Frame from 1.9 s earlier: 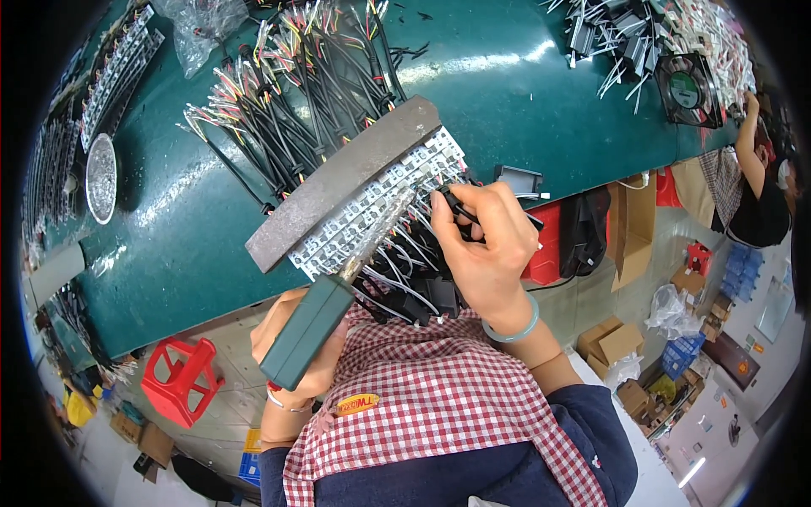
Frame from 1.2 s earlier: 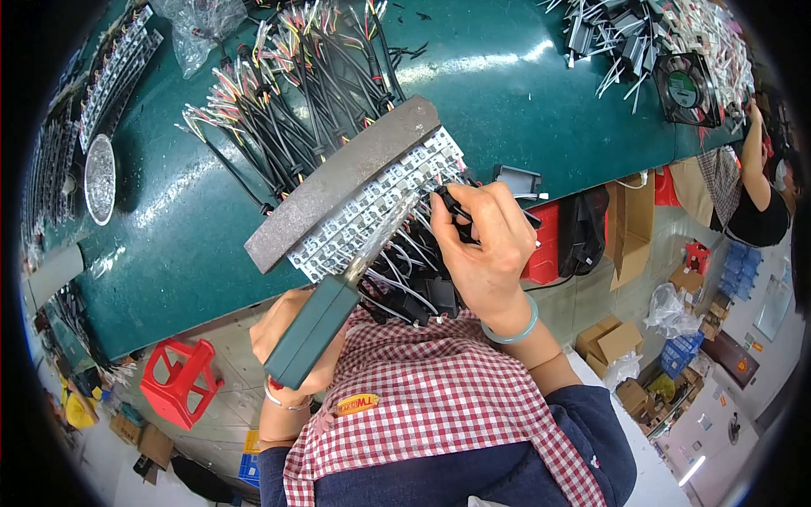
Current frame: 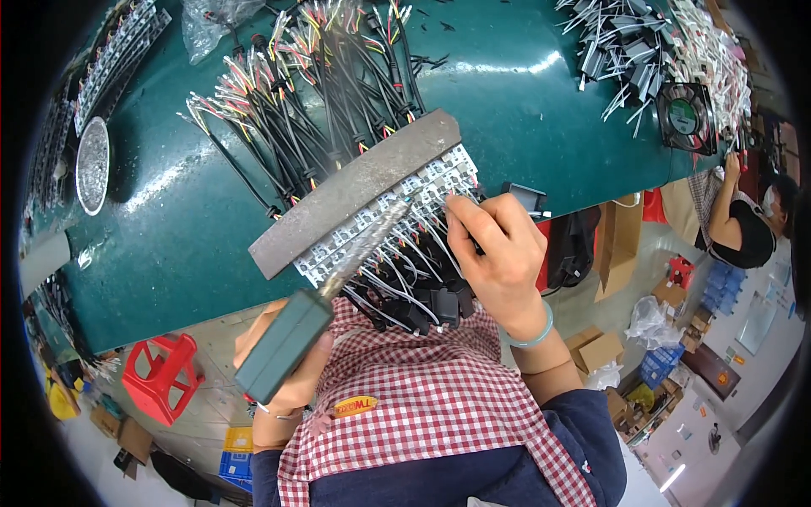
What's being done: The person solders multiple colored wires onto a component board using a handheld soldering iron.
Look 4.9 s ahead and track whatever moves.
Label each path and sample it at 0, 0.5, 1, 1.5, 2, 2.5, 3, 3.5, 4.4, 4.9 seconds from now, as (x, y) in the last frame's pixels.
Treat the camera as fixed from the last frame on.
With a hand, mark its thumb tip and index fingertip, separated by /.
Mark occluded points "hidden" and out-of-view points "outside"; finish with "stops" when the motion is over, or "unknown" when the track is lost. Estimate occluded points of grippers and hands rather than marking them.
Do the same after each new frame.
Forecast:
green soldering gun: (298, 326) (325, 313) (330, 311) (76, 383) (117, 311) (134, 288) (141, 282) (268, 206) (321, 205) (318, 195)
short black cable with colored leads: (469, 228) (468, 231) (468, 232) (470, 234) (480, 212) hidden hidden hidden hidden hidden
short black cable with colored leads: hidden hidden hidden hidden hidden hidden outside (423, 230) (404, 265) (403, 265)
left hand: (318, 333)/(304, 310) (342, 325)/(333, 310) (342, 331)/(329, 299) (102, 346)/(88, 347) (157, 303)/(126, 287) (176, 310)/(151, 277) (187, 305)/(163, 273) (358, 275)/(306, 211) (381, 267)/(357, 212) (380, 262)/(353, 203)
right hand: (457, 218)/(455, 200) (455, 215)/(455, 201) (454, 212)/(456, 197) (455, 214)/(458, 202) (468, 229)/(468, 212) outside (513, 3)/outside (420, 243)/(417, 213) (403, 269)/(406, 249) (406, 270)/(406, 249)

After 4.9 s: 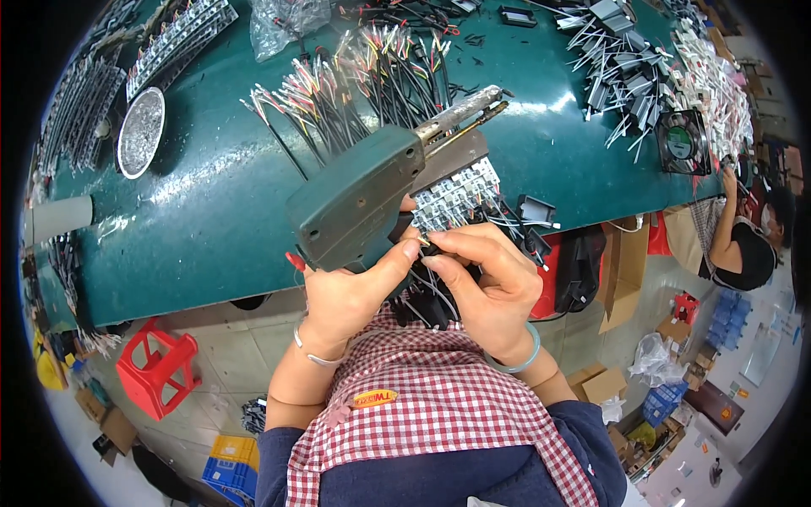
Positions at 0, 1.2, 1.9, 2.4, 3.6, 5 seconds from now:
green soldering gun: (369, 181) (381, 182) (336, 272) (345, 308) (347, 311) (329, 325)
short black cable with colored leads: (433, 250) (443, 244) (479, 236) (474, 237) stops
left hand: (415, 243)/(396, 192) (426, 238)/(409, 191) (372, 295)/(362, 276) (360, 326)/(356, 306) (361, 324)/(358, 305) (350, 332)/(344, 317)
right hand: (433, 259)/(436, 236) (443, 251)/(455, 234) (466, 228)/(475, 211) (461, 229)/(471, 212) stops

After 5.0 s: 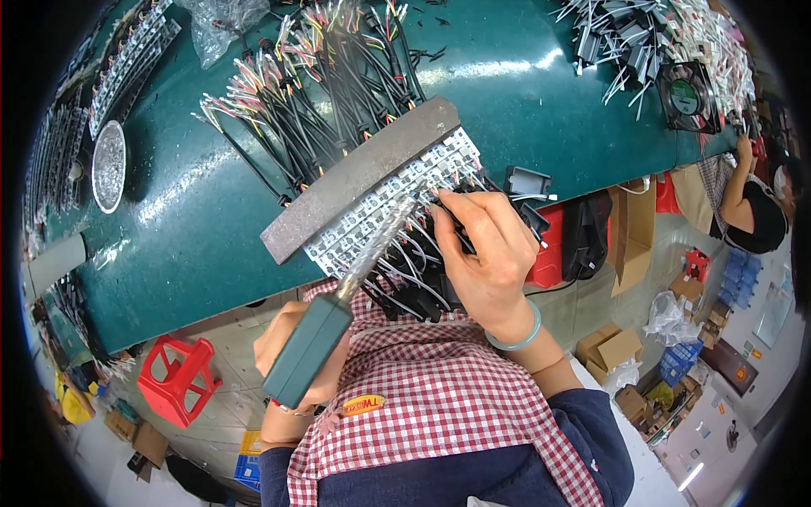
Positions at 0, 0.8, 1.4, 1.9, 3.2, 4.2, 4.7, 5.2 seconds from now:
green soldering gun: (317, 330) (324, 320) (329, 315) (322, 320) (323, 317) (309, 317) (107, 338) (134, 332)
short black cable with colored leads: (455, 223) (455, 225) hidden hidden (453, 226) (453, 223) (460, 227) (481, 220)
left hand: (339, 334)/(330, 320) (341, 330)/(334, 314) (343, 329)/(337, 314) (339, 330)/(331, 316) (341, 331)/(332, 314) (330, 330)/(317, 312) (131, 324)/(117, 316) (169, 329)/(142, 310)

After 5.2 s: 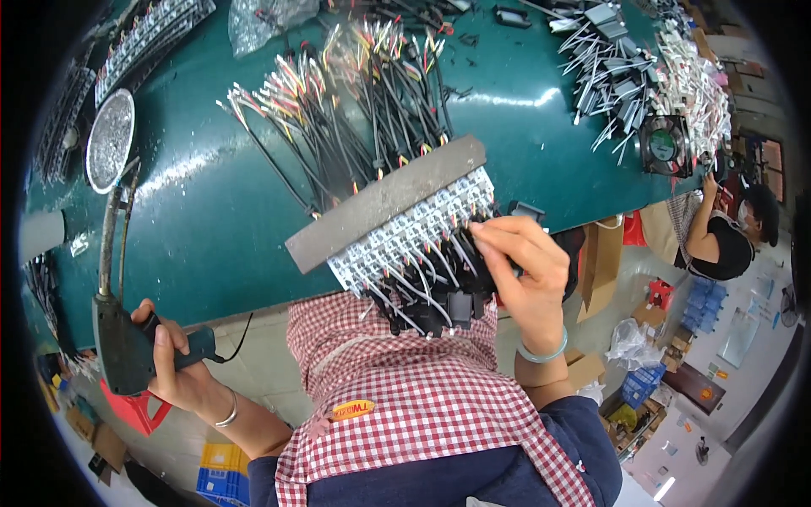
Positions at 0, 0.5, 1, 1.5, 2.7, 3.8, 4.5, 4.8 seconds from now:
green soldering gun: (119, 330) (91, 300) (134, 327) (290, 205) (374, 229) (374, 195) (412, 206) (362, 231)
short black cable with colored leads: hidden (463, 4) (469, 4) (402, 260) (405, 304) (460, 263) (473, 269) (440, 275)
left hand: (159, 330)/(130, 306) (122, 294)/(99, 285) (172, 323)/(136, 311) (357, 269)/(322, 212) (389, 294)/(374, 238) (413, 254)/(378, 217) (430, 257)/(409, 231) (408, 274)/(393, 256)
right hand: (485, 244)/(479, 227) (481, 11)/outside (492, 24)/(484, 12) (418, 283)/(409, 257) (406, 314)/(403, 293) (446, 240)/(449, 222) (457, 257)/(460, 244) (434, 274)/(443, 259)

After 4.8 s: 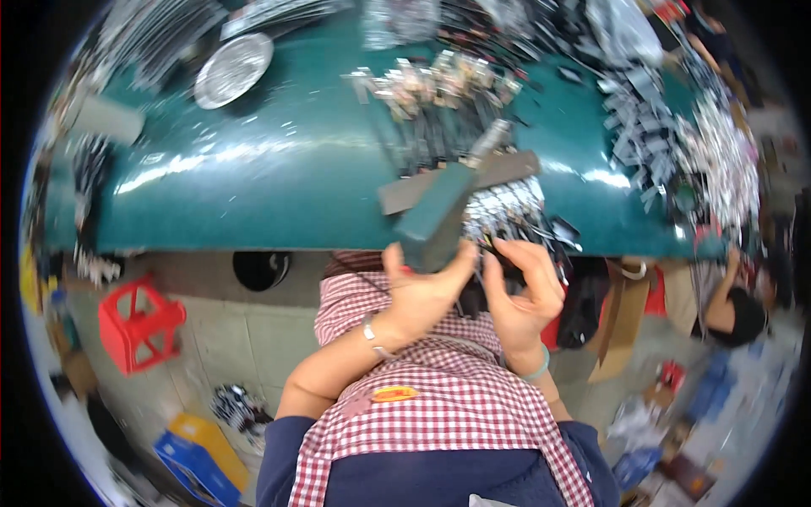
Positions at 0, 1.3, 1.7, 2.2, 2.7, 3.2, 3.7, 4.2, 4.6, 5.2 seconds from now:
green soldering gun: (444, 205) (382, 292) (388, 291) (370, 296) (367, 293) (369, 292) (385, 293) (361, 303) (369, 299) (377, 299)
left hand: (470, 251)/(464, 231) (391, 308)/(394, 289) (394, 310)/(394, 286) (381, 307)/(386, 290) (377, 312)/(381, 289) (379, 310)/(381, 290) (389, 310)/(391, 286) (373, 313)/(376, 297) (376, 315)/(382, 293) (385, 315)/(385, 293)
right hand: (491, 257)/(503, 240) (496, 241)/(506, 228) unknown

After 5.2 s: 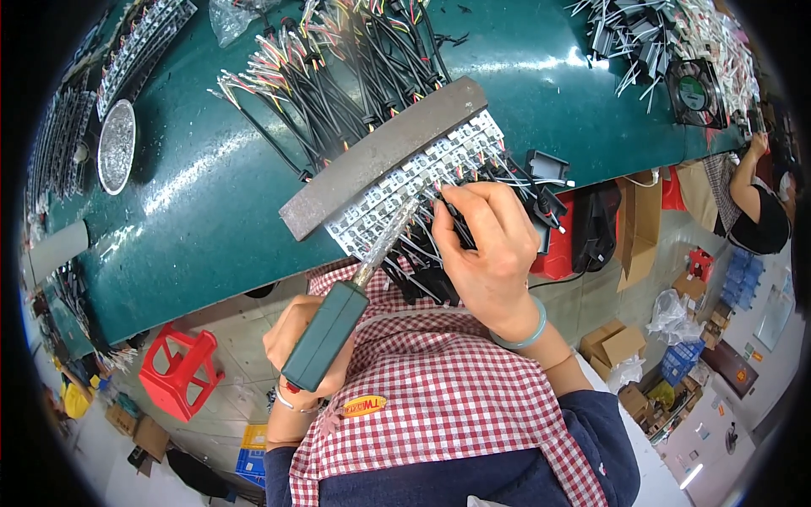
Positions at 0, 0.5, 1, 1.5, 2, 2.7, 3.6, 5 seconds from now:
green soldering gun: (333, 316) (286, 334) (110, 246) (184, 245) (186, 266) (217, 240) (311, 227) (330, 202)
short black cable with colored leads: (456, 218) (455, 211) (479, 220) (496, 222) hidden hidden hidden hidden
short black cable with colored leads: hidden hidden hidden hidden hidden (445, 124) (393, 280) (412, 252)
left hand: (349, 328)/(338, 307) (316, 329)/(302, 319) (140, 251)/(130, 259) (221, 252)/(195, 238) (223, 271)/(196, 254) (275, 254)/(225, 213) (380, 274)/(342, 219) (397, 251)/(368, 203)
right hand: (445, 209)/(453, 190) (446, 199)/(449, 183) (469, 211)/(467, 197) (480, 214)/(479, 200) (484, 54)/(489, 44) (455, 136)/(438, 110) (391, 287)/(391, 266) (419, 256)/(428, 247)

